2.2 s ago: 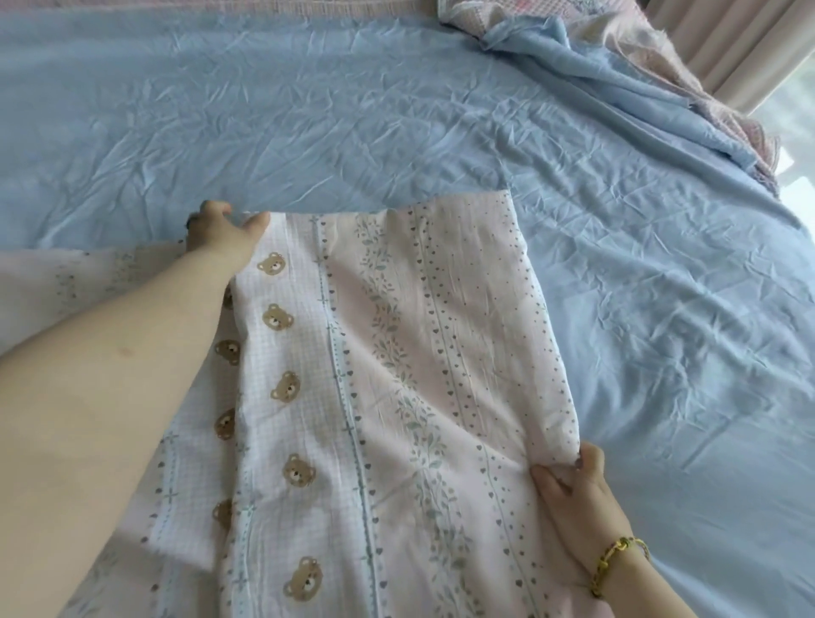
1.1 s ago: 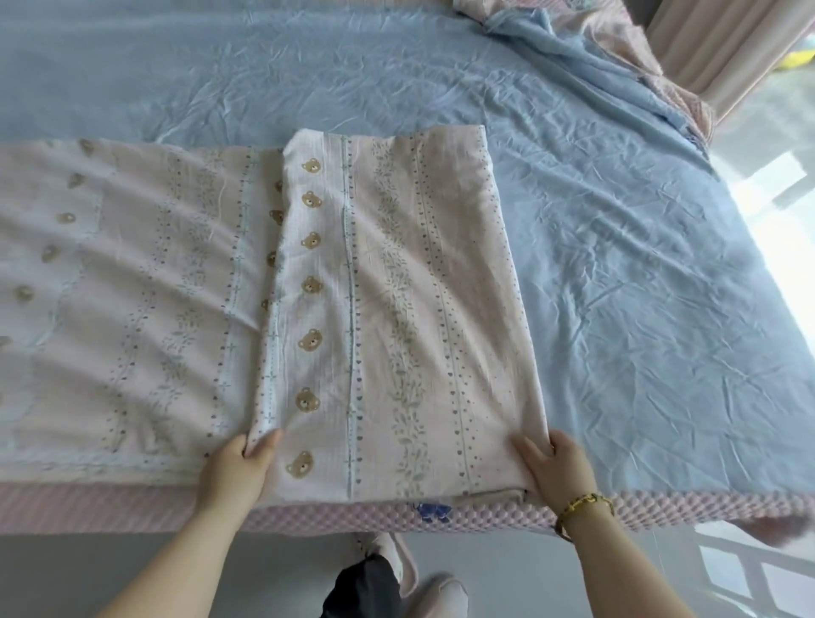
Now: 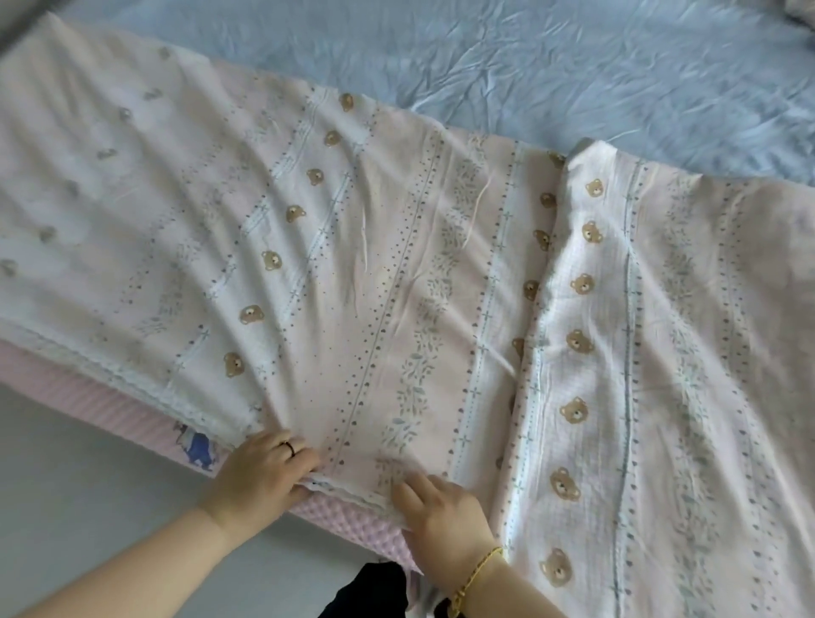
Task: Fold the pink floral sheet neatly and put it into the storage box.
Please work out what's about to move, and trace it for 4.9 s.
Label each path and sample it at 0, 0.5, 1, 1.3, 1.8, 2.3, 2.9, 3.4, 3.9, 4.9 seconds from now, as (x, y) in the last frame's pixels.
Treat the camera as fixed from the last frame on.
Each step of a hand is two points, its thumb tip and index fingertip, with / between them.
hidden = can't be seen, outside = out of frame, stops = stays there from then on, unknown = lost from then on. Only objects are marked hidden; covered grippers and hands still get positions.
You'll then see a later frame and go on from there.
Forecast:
pink floral sheet with bear print: (407, 319) (403, 321) (427, 320) (424, 346) (429, 334) (429, 334) (474, 340) (499, 303) (540, 311) (554, 362)
left hand: (315, 519)/(314, 485) (350, 500)/(303, 482) (376, 267)/(351, 270) (371, 267)/(349, 261) (374, 264)/(349, 259) (501, 223)/(503, 203) (595, 160)/(572, 163) (576, 155)/(551, 129) (588, 256)/(581, 216) (547, 346)/(510, 325)
right hand: (408, 594)/(403, 506) (388, 465)/(381, 440) (542, 173)/(544, 152) (506, 145)/(523, 157) (586, 138)/(621, 104) (648, 225)/(668, 196) (800, 226)/(788, 252) (798, 236)/outside (762, 361)/(798, 342) outside

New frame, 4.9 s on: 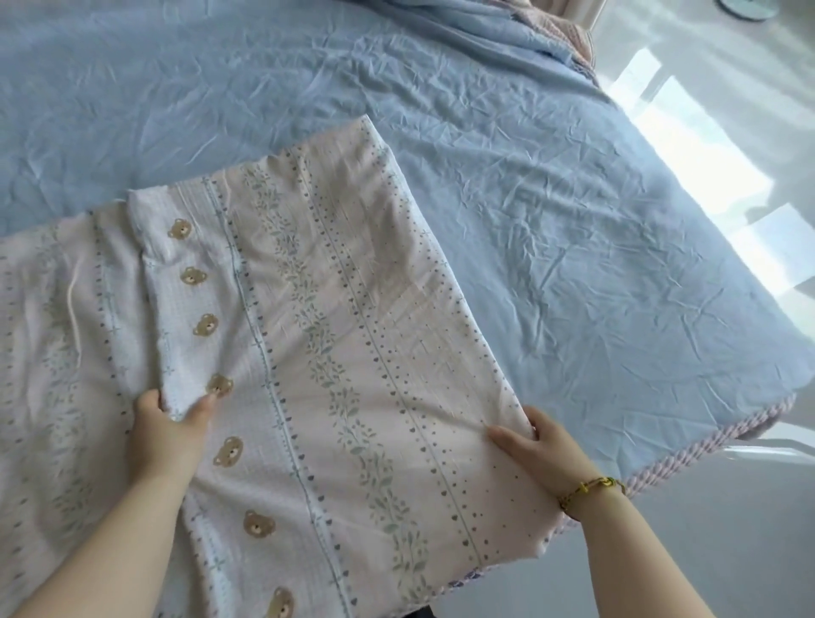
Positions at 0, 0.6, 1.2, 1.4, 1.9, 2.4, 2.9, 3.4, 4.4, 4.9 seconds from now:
pink floral sheet with bear print: (242, 395) (252, 360) (219, 424) (105, 445) outside outside outside outside outside outside
left hand: (206, 395)/(167, 399) (460, 260)/(405, 232) (248, 241)/(280, 216) (94, 275)/(126, 220) outside outside outside outside outside outside
right hand: (484, 425)/(491, 425) (472, 451)/(455, 439) (281, 491)/(265, 439) (115, 551)/(100, 488) outside (52, 450)/(105, 393) (16, 473)/(88, 404) (89, 451)/(129, 396) outside/(147, 581) outside

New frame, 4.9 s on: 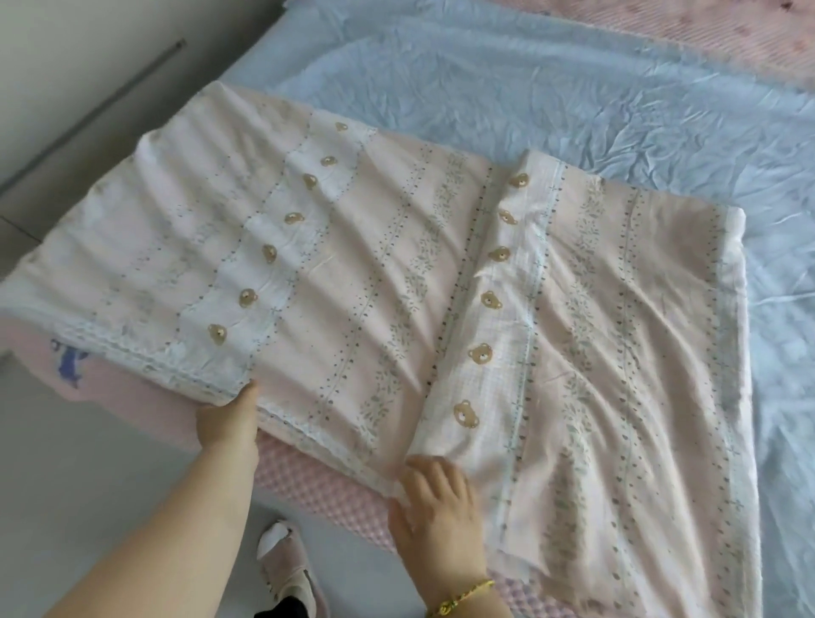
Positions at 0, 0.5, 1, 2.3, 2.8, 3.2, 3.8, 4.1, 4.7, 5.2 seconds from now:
pink floral sheet with bear print: (395, 319) (362, 288) (358, 285) (237, 237) (222, 232) (234, 239) (292, 237) stops
left hand: (257, 381)/(227, 407) (143, 359)/(154, 363) (105, 341)/(114, 356) outside (12, 282)/(18, 280) outside (150, 200)/(157, 212) (170, 164)/(167, 155) (160, 167)/(154, 181) (147, 173)/(143, 194)
right hand: (387, 499)/(389, 470) (231, 423)/(236, 406) (222, 399)/(229, 398) outside outside outside (219, 204)/(244, 185) (333, 135)/(346, 121) (290, 121)/(315, 106) (197, 130)/(213, 107)

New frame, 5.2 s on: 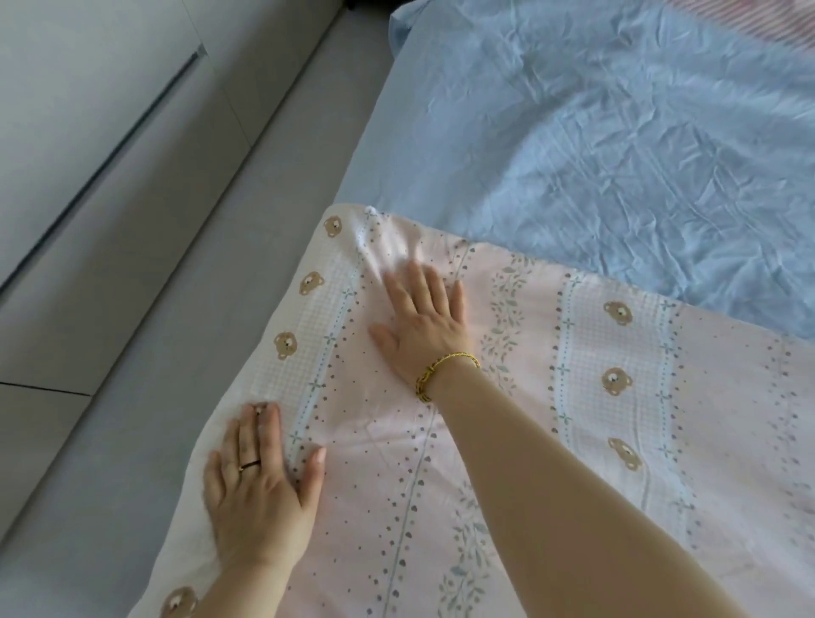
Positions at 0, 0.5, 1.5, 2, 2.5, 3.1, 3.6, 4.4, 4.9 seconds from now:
pink floral sheet with bear print: (522, 420) (522, 420) outside outside (678, 571) (641, 546) (548, 497) (573, 551) (497, 396)
left hand: (312, 428)/(274, 424) (531, 553)/(530, 481) outside outside outside (786, 425)/outside (641, 430)/(595, 350) outside (436, 369)/(401, 351)
right hand: (373, 314)/(386, 260) (795, 565)/outside outside outside outside outside outside outside unknown

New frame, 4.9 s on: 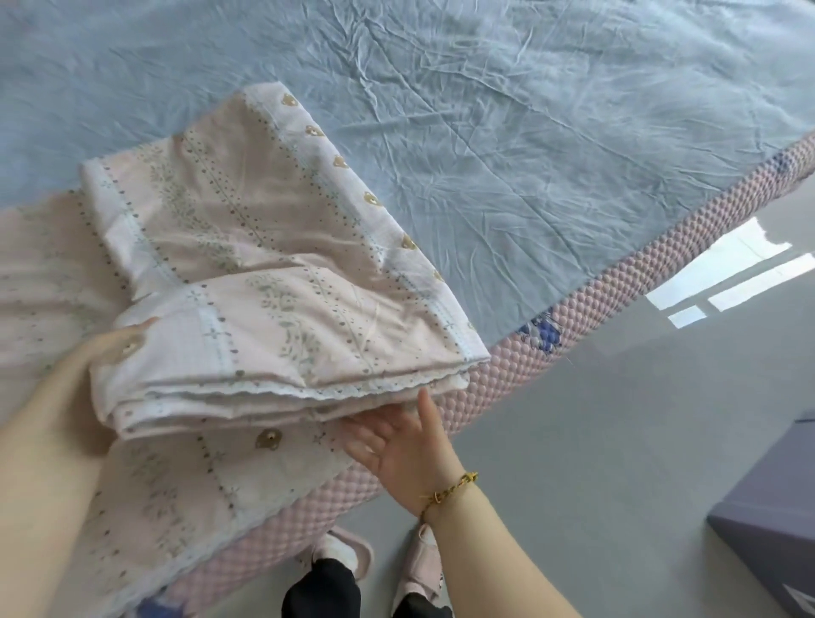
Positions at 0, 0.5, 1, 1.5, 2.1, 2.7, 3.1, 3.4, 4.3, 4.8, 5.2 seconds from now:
pink floral sheet with bear print: (242, 306) (247, 331) (218, 338) (201, 293) (201, 274) (197, 306) (196, 347) (187, 352) (174, 302) (166, 289) (149, 299)
left hand: (39, 311)/(50, 330) (155, 425)/(167, 426) (138, 316)/(159, 326) (104, 214)/(109, 220) (106, 208)/(95, 208) (176, 345)/(173, 356) (193, 420)/(192, 421) (178, 452)/(167, 480) (111, 275)/(96, 270) (64, 211)/(67, 181) (66, 276)/(48, 265)

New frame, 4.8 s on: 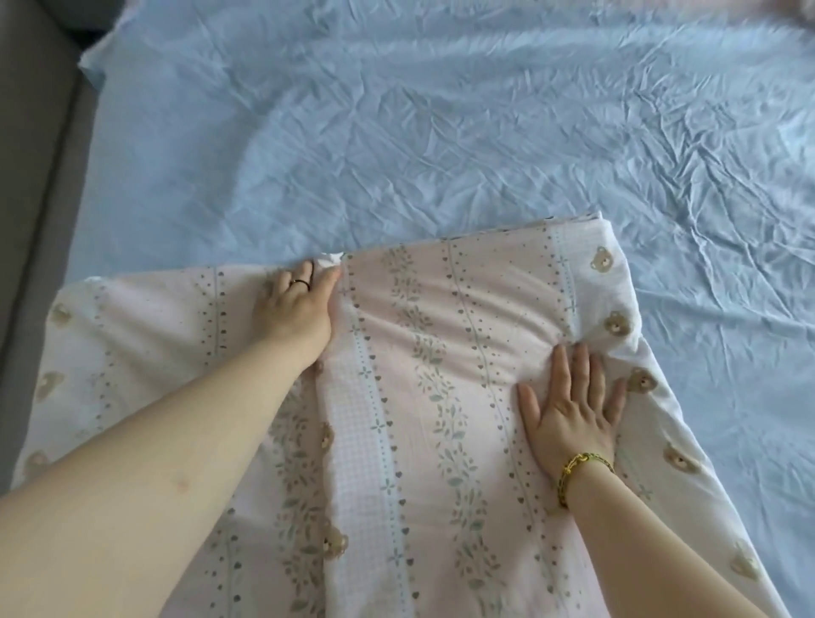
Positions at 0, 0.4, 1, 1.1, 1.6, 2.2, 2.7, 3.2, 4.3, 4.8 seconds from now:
pink floral sheet with bear print: (382, 433) (373, 463) (414, 552) (387, 573) (283, 553) (197, 515) (90, 593) (52, 602) hidden (588, 452)
left hand: (310, 290)/(323, 249) (298, 406)/(276, 369) (685, 464)/(581, 402) (718, 455)/(587, 368) (194, 586)/(164, 451) outside (44, 477)/(91, 386) (44, 453)/(129, 427) unknown
right hand: (519, 374)/(559, 333) (550, 394)/(575, 339) outside/(661, 571) outside/(595, 559) (514, 582)/(503, 505) (321, 545)/(312, 552) outside outside unknown

